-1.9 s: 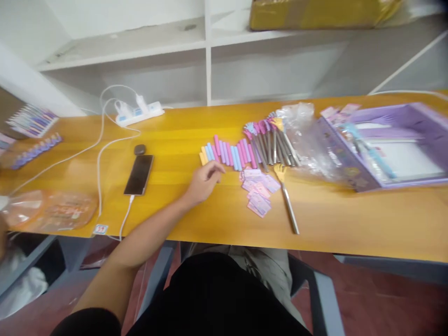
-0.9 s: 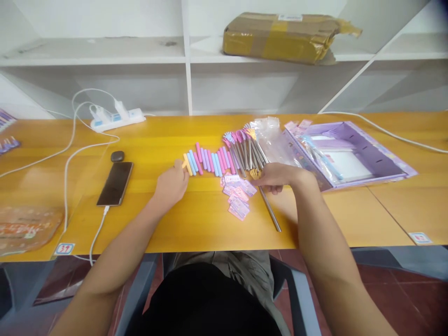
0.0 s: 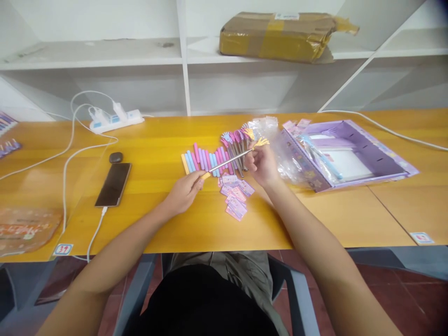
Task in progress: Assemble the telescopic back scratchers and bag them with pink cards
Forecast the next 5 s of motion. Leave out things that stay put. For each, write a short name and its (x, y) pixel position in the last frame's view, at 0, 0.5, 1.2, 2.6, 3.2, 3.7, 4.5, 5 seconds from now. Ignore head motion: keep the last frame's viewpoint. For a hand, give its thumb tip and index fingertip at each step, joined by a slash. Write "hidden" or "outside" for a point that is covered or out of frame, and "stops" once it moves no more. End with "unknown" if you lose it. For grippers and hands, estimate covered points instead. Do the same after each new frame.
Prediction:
telescopic back scratcher with yellow claw: (235, 158) (235, 160) (231, 168) (216, 173) (215, 175) (213, 176) (211, 179) (210, 170)
yellow handle grip: (203, 177) (201, 179) (199, 182) (194, 183) (194, 184) (194, 185) (195, 186) (197, 176)
left hand: (203, 179)/(208, 175) (203, 181)/(206, 174) (204, 183)/(208, 179) (200, 183)/(202, 182) (200, 183)/(202, 183) (200, 184)/(202, 184) (202, 186)/(203, 187) (201, 178)/(204, 177)
right hand: (253, 140)/(253, 149) (251, 143)/(248, 151) (263, 137)/(252, 151) (234, 157)/(238, 166) (230, 164)/(235, 169) (227, 166)/(234, 172) (221, 169)/(228, 174) (220, 168)/(220, 157)

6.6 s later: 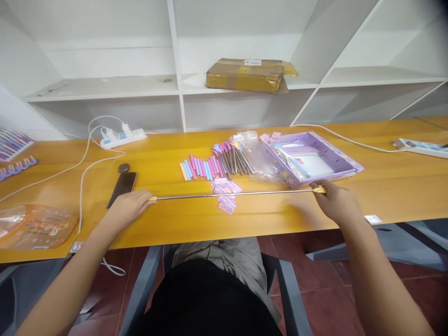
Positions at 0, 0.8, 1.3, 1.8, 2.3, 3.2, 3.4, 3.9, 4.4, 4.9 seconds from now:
telescopic back scratcher with yellow claw: (230, 194) (212, 198) (211, 205) (218, 200) (225, 203) (235, 200) (220, 208) (212, 211) (214, 209) (221, 214)
yellow handle grip: (150, 199) (202, 199) (201, 206) (139, 201) (138, 205) (191, 205) (209, 209) (203, 210) (204, 209) (144, 214)
left hand: (155, 201)/(148, 203) (203, 202)/(196, 203) (197, 206)/(193, 209) (136, 198)/(132, 204) (134, 204)/(130, 211) (186, 208)/(186, 211) (208, 208)/(205, 213) (198, 211)/(195, 214) (191, 208)/(189, 211) (138, 213)/(138, 218)
right hand: (314, 187)/(312, 185) (227, 196)/(230, 191) (220, 196)/(220, 196) unknown

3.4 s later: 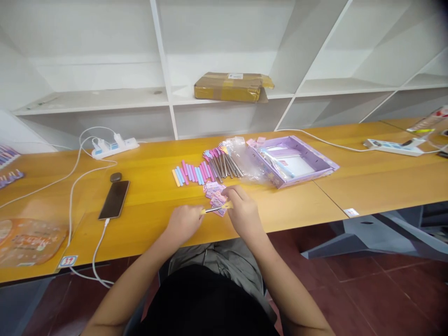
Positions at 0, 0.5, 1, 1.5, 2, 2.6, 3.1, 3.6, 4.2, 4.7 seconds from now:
telescopic back scratcher with yellow claw: (212, 210) (205, 213) (207, 211) (213, 216) (226, 217) (227, 206) (198, 174) stops
yellow handle grip: (202, 212) (196, 213) (198, 212) (138, 222) (154, 219) (172, 215) (188, 183) stops
clear plastic bag: hidden hidden hidden hidden hidden hidden hidden hidden (253, 159) (248, 137)
left hand: (200, 211)/(199, 216) (192, 214)/(189, 218) (184, 212)/(183, 215) (132, 221)/(131, 225) unknown
right hand: (229, 201)/(218, 196) (218, 207)/(217, 207) (225, 204)/(223, 208) (302, 210)/(291, 211) (317, 212)/(308, 206) (285, 198)/(276, 192) (231, 166)/(227, 160) (246, 165)/(251, 158) (253, 159)/(253, 160) (254, 150)/(253, 150)

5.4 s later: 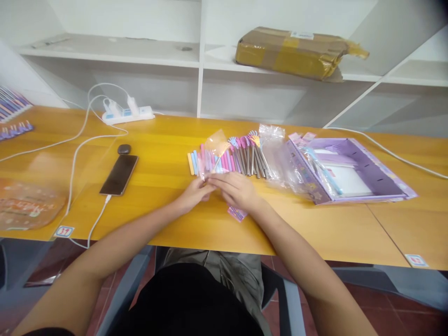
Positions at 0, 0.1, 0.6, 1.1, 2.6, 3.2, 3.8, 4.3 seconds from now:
telescopic back scratcher with yellow claw: (214, 165) (212, 163) (225, 167) (260, 152) (222, 178) (198, 164) (196, 169) (192, 163)
yellow handle grip: (212, 177) (213, 178) (216, 179) (255, 170) hidden (215, 172) (212, 180) (203, 176)
clear plastic bag: (212, 155) (204, 158) (197, 212) (196, 181) (186, 181) (153, 165) (167, 150) (187, 159)
left hand: (220, 184)/(217, 182) (218, 180)/(217, 181) (226, 195)/(221, 200) (202, 165)/(202, 169) (204, 166)/(201, 167) (177, 149)/(175, 156) (202, 167)/(204, 169) (211, 175)/(209, 174)
right hand: (219, 189)/(205, 183) (225, 182)/(212, 177) (220, 175)/(220, 175) (262, 154)/(251, 154) (224, 182)/(222, 170) (226, 181)/(225, 176) (219, 192)/(223, 181) (214, 193)/(215, 176)

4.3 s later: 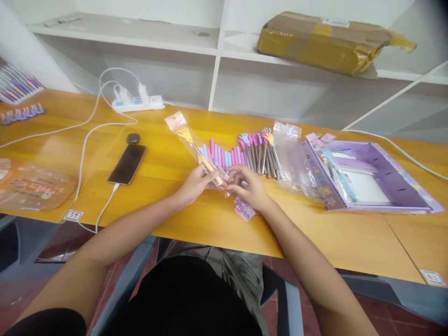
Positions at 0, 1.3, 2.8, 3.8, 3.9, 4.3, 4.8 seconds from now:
telescopic back scratcher with yellow claw: (202, 157) (207, 159) (216, 200) (213, 234) (212, 235) (211, 237) (209, 243)
yellow handle grip: (212, 171) (217, 175) (219, 220) (209, 257) (208, 258) (207, 262) (205, 265)
clear plastic bag: (197, 152) (200, 149) (218, 195) (213, 230) (213, 230) (213, 234) (211, 239)
pink card: hidden hidden hidden (243, 179) (242, 179) (241, 179) (227, 196)
left hand: (221, 171)/(218, 170) (228, 188)/(224, 182) (213, 161)/(210, 162) (222, 177)/(216, 184) (223, 177)/(215, 185) (226, 180)/(212, 188) (224, 172)/(212, 191)
right hand: (223, 189)/(225, 172) (228, 180)/(227, 179) (227, 223)/(226, 219) (243, 186)/(247, 179) (242, 184)/(246, 178) (244, 177)/(250, 179) (230, 198)/(235, 197)

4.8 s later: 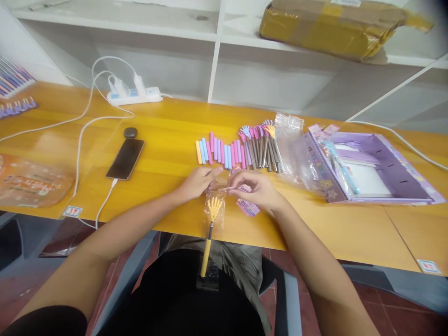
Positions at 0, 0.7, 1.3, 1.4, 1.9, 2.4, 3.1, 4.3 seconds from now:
pink card: (227, 189) (227, 175) (238, 171) (238, 171) (243, 175) (229, 188) (226, 195) (226, 194)
left hand: (224, 166)/(212, 185) (221, 162)/(218, 181) (216, 232)/(242, 214) (223, 221)/(236, 214) (233, 189)/(222, 199) (227, 186)/(226, 191) stops
right hand: (230, 192)/(235, 191) (230, 179)/(236, 177) (236, 176)/(245, 174) (235, 176)/(245, 174) (245, 180)/(250, 178) (232, 190)/(238, 185) (234, 192)/(233, 192) (229, 194)/(237, 192)

